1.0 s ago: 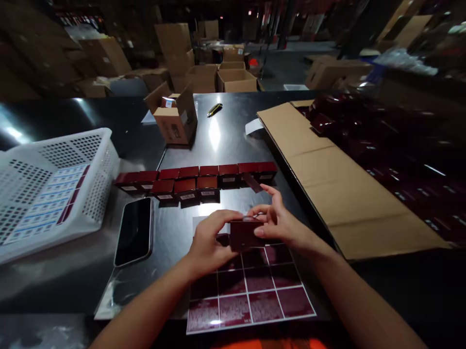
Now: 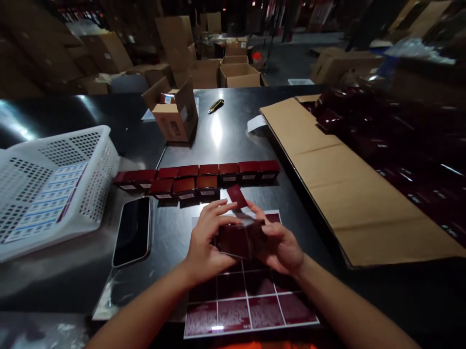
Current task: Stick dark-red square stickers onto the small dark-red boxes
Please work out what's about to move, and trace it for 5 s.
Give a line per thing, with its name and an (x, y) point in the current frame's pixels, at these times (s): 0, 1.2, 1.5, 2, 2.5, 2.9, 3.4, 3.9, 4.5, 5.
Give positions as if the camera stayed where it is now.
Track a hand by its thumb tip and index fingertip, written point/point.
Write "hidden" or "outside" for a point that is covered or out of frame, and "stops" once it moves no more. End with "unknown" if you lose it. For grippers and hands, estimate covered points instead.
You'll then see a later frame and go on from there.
small dark-red box: (239, 238) (239, 233) (239, 233) (240, 233) (224, 209) (225, 207) (226, 210) (227, 211) stops
dark-red square sticker: (237, 197) (244, 237) (245, 237) (245, 236) hidden hidden hidden hidden hidden hidden
left hand: (247, 247)/(239, 223) (242, 237)/(241, 223) (241, 237)/(241, 222) (243, 239)/(241, 223) (234, 221)/(222, 206) (233, 210)/(221, 202) (235, 214)/(222, 203) (235, 215)/(224, 204) stops
right hand: (260, 223)/(249, 199) (252, 223)/(253, 227) (252, 224)/(253, 227) (252, 223)/(253, 226) (260, 225)/(265, 209) (272, 225)/(270, 213) (272, 224)/(269, 214) (277, 220)/(271, 211) (281, 222)/(273, 218) (279, 222)/(273, 221)

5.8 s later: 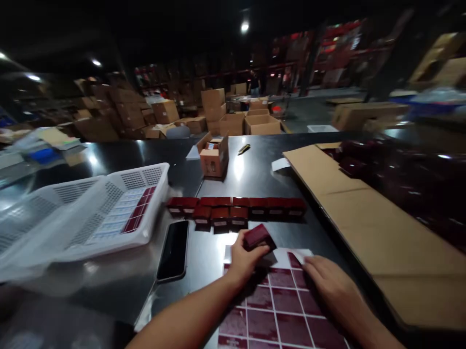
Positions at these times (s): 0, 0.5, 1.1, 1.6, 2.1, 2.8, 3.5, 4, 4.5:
small dark-red box: (258, 239) (250, 240) (267, 257) (268, 258) stops
dark-red square sticker: (297, 260) (325, 219) (275, 228) (298, 256) (281, 260) (276, 263) (276, 263) (276, 263) (273, 265)
left hand: (266, 247)/(254, 236) (261, 248)/(248, 230) (265, 268)/(264, 238) (262, 267)/(260, 249) (267, 271)/(263, 253) stops
right hand: (313, 271)/(298, 266) (326, 234)/(328, 238) (270, 269)/(290, 235) (307, 255)/(312, 251) (296, 252)/(300, 251) (281, 252)/(284, 257) (281, 252)/(284, 257) (282, 252)/(285, 257) (279, 255)/(282, 256)

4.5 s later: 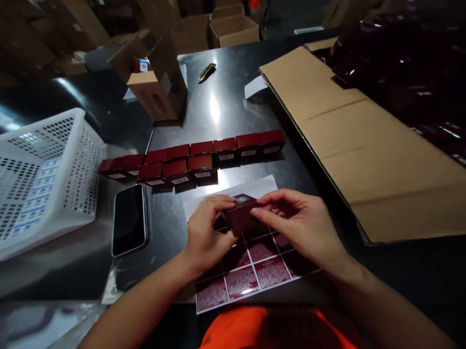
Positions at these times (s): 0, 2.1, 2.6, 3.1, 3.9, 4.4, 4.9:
small dark-red box: (242, 214) (225, 163) stops
sheet of dark-red stickers: (250, 245) (241, 253) (249, 248) (274, 243) (286, 245) stops
right hand: (252, 208)/(257, 205) (267, 220)/(262, 201) (229, 250)/(224, 220) (237, 223)/(237, 205) (244, 217)/(242, 203) (244, 218)/(244, 208) (304, 228)/(308, 225)

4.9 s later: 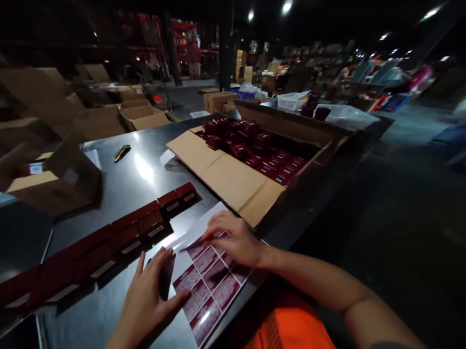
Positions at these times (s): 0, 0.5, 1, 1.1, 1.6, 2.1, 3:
small dark-red box: hidden hidden (189, 211) (176, 225) (178, 249) (197, 247) (179, 252)
dark-red square sticker: (195, 243) (280, 89) (175, 189) (156, 205) (159, 210) (140, 231) (153, 250)
left hand: (182, 287)/(171, 252) (182, 276)/(181, 238) (175, 255)/(152, 232) (177, 259)/(148, 232) (184, 263)/(160, 232) (194, 267)/(176, 238) (174, 261)/(167, 248)
right hand: (203, 242)/(205, 239) (246, 133)/(268, 102) (192, 198)/(193, 184) (180, 216)/(183, 200) (178, 239)/(184, 212) (194, 231)/(169, 240) (180, 240)/(186, 241)

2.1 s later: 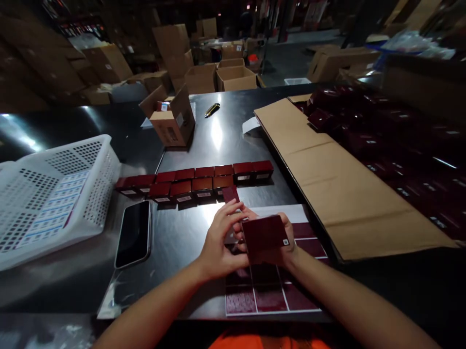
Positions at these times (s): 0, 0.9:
small dark-red box: (265, 236) (245, 228)
dark-red square sticker: (231, 195) (249, 231)
left hand: (256, 252)/(249, 215) (237, 232)/(236, 218)
right hand: (269, 219)/(238, 210) (255, 221)/(258, 225)

